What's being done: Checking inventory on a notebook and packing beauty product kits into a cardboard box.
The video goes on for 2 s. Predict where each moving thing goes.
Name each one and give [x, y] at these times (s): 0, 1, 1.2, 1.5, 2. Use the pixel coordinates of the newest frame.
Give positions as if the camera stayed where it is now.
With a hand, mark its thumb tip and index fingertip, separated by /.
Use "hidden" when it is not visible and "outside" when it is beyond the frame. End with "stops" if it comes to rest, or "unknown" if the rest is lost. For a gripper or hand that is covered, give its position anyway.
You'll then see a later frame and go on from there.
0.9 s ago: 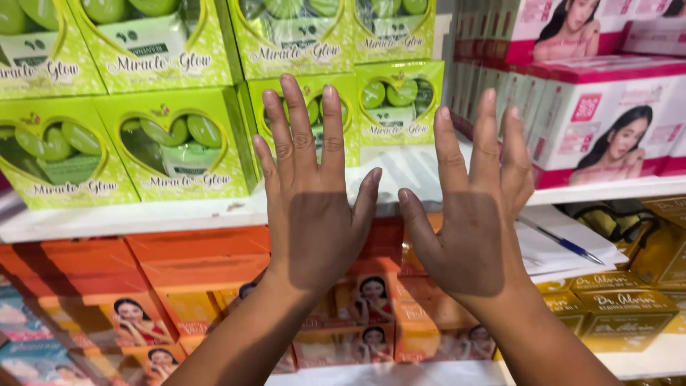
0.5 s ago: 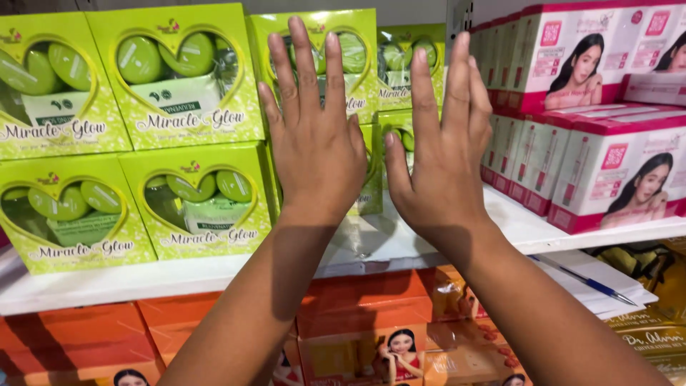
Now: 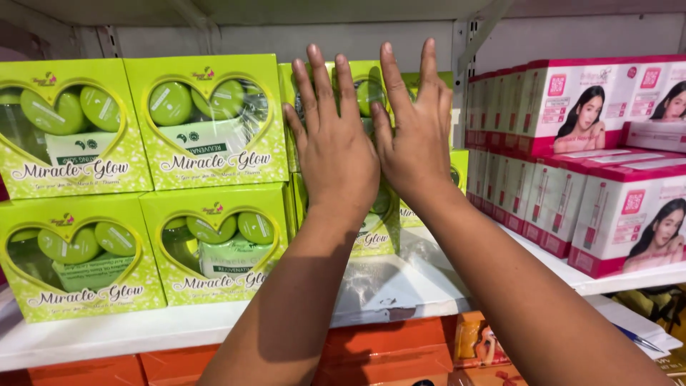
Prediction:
green Miracle Glow kit box: [339, 114] [336, 113] [337, 113] [336, 112] [360, 101]
left hand: [370, 107]/[339, 57] [362, 126]/[333, 72] [363, 125]/[331, 72] [360, 120]/[328, 71] [369, 126]/[330, 70]
right hand: [376, 107]/[381, 49] [364, 128]/[383, 92] [365, 127]/[380, 93] [363, 120]/[396, 87] [396, 103]/[423, 68]

